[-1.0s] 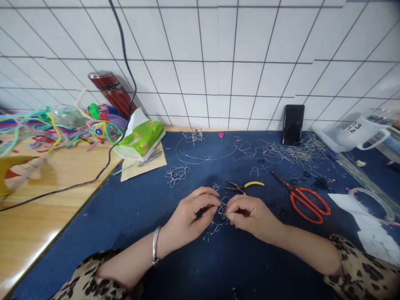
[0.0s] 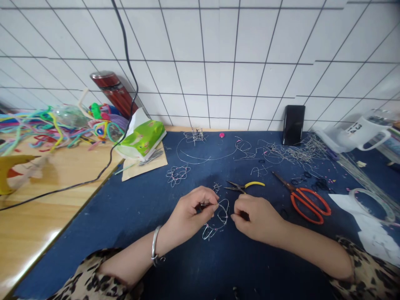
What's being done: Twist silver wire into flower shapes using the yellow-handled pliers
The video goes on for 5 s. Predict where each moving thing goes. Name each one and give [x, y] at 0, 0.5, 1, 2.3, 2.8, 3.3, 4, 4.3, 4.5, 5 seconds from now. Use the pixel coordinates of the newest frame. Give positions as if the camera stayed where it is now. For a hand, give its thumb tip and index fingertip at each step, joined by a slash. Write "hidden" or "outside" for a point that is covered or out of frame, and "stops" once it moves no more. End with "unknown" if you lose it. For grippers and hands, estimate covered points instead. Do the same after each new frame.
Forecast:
silver wire ring with petal loops: [216, 218] [219, 226] [221, 228] [222, 221] [222, 221] [224, 223] [222, 218] [223, 216] [224, 214] [227, 216]
left hand: [214, 206]/[216, 208] [218, 211]/[222, 214] [215, 215]/[219, 216] [221, 209]/[219, 211] [222, 212]/[220, 213] [220, 216]/[225, 212] [216, 210]/[219, 209] [216, 209]/[217, 209] [216, 208]/[220, 209] [218, 210]/[225, 212]
right hand: [236, 216]/[242, 220] [228, 219]/[232, 222] [227, 221]/[232, 224] [232, 218]/[225, 211] [232, 219]/[228, 216] [231, 216]/[227, 207] [232, 211]/[228, 199] [235, 207]/[230, 201] [234, 204]/[231, 202] [233, 207]/[228, 207]

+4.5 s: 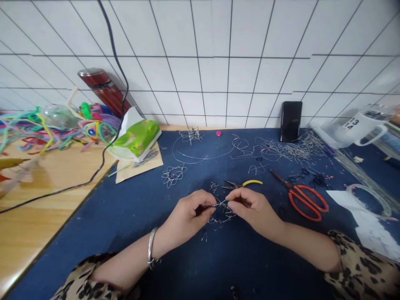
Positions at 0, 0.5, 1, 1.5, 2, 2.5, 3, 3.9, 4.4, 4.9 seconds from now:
silver wire ring with petal loops: [220, 214] [223, 216] [220, 218] [220, 223] [223, 214] [222, 210] [224, 214] stops
left hand: [212, 209]/[216, 209] [215, 210]/[221, 212] [212, 211]/[219, 206] [213, 211]/[216, 208] [215, 210]/[213, 205] [215, 206]/[213, 202] [222, 210]/[218, 207] [221, 209]/[218, 205] [220, 209]/[222, 201] [220, 211]/[223, 206]
right hand: [231, 204]/[228, 201] [230, 207]/[225, 207] [227, 226]/[217, 203] [229, 217]/[218, 206] [230, 213]/[222, 200] [234, 199]/[232, 197] [232, 208]/[231, 197] [233, 199]/[233, 203] [232, 200]/[231, 204] [230, 200]/[227, 200]

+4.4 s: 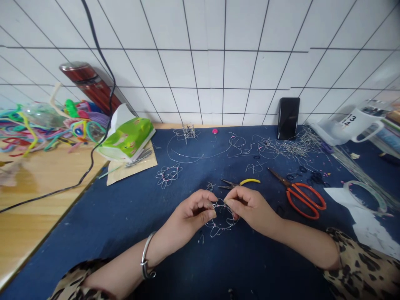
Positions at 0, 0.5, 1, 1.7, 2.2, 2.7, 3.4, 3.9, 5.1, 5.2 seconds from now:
silver wire ring with petal loops: [221, 217] [221, 218] [221, 220] [223, 221] [221, 229] [220, 231] [217, 224] [208, 217] stops
left hand: [216, 211]/[218, 202] [216, 213]/[220, 208] [217, 215]/[220, 210] [217, 215]/[220, 210] [219, 216]/[221, 216] [214, 218]/[218, 220] [207, 213]/[212, 217] [199, 207]/[202, 210] stops
right hand: [228, 201]/[228, 205] [227, 201]/[224, 201] [229, 210]/[228, 207] [229, 211]/[227, 212] [227, 216]/[228, 219] [225, 219]/[225, 223] [228, 209]/[222, 208] [226, 207]/[224, 206] [222, 218]/[223, 212] [222, 218]/[223, 215]

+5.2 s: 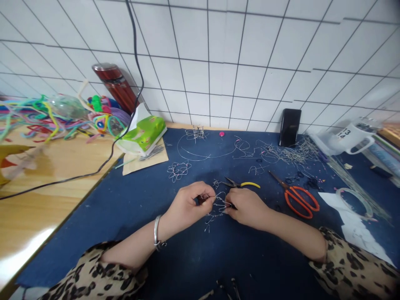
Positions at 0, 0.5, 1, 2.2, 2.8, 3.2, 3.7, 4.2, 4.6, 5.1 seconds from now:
silver wire ring with petal loops: [217, 206] [217, 200] [213, 192] [210, 195] [210, 197] [212, 199] [214, 202] stops
left hand: [210, 198]/[213, 201] [207, 195]/[212, 197] [205, 190]/[211, 192] [206, 191]/[209, 194] [206, 191]/[209, 194] [206, 192]/[210, 194] [210, 191]/[212, 195] [212, 192]/[213, 195] [211, 190]/[213, 193] [209, 190]/[212, 193]
right hand: [227, 210]/[228, 208] [234, 190]/[229, 191] [223, 184]/[219, 186] [219, 205]/[214, 204] [219, 204]/[213, 203] [221, 193]/[213, 196] [221, 188]/[217, 186] [220, 185]/[218, 186] [223, 198]/[215, 199] [223, 209]/[219, 209]

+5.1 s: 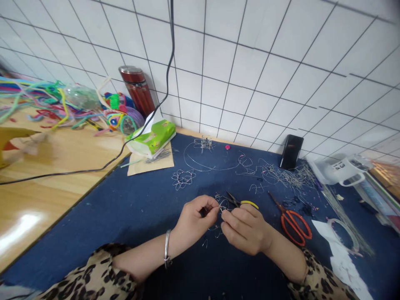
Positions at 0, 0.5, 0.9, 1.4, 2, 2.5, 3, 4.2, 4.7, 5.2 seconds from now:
silver wire ring with petal loops: [219, 223] [221, 224] [221, 223] [221, 225] [218, 229] [216, 229] [220, 228] [222, 231] stops
left hand: [216, 208]/[218, 212] [216, 210]/[219, 215] [215, 210]/[219, 214] [217, 210]/[222, 214] [216, 212]/[220, 214] [215, 212]/[217, 215] [217, 213]/[221, 217] [220, 217]/[221, 220] stops
right hand: [228, 231]/[224, 230] [229, 215]/[225, 221] [229, 214]/[226, 220] [229, 207]/[232, 211] [227, 224]/[223, 226] [229, 225]/[222, 226] [231, 211]/[230, 215] [230, 207]/[231, 207] [231, 209]/[233, 209] [231, 205]/[232, 205]

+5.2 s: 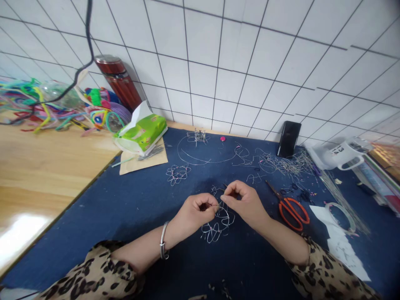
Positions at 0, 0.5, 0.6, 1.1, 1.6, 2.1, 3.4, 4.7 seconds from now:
silver wire ring with petal loops: [217, 223] [217, 220] [217, 221] [217, 219] [216, 217] stops
yellow-handled pliers: [234, 195] [235, 197] [236, 198] [237, 187] [242, 189] [242, 199] [235, 201] [237, 198]
right hand: [225, 197]/[227, 197] [240, 216]/[239, 191] [244, 215]/[240, 194] [240, 206]/[238, 185] [246, 202]/[243, 185] [248, 210]/[241, 195] [243, 212]/[237, 198] [242, 209]/[237, 194]

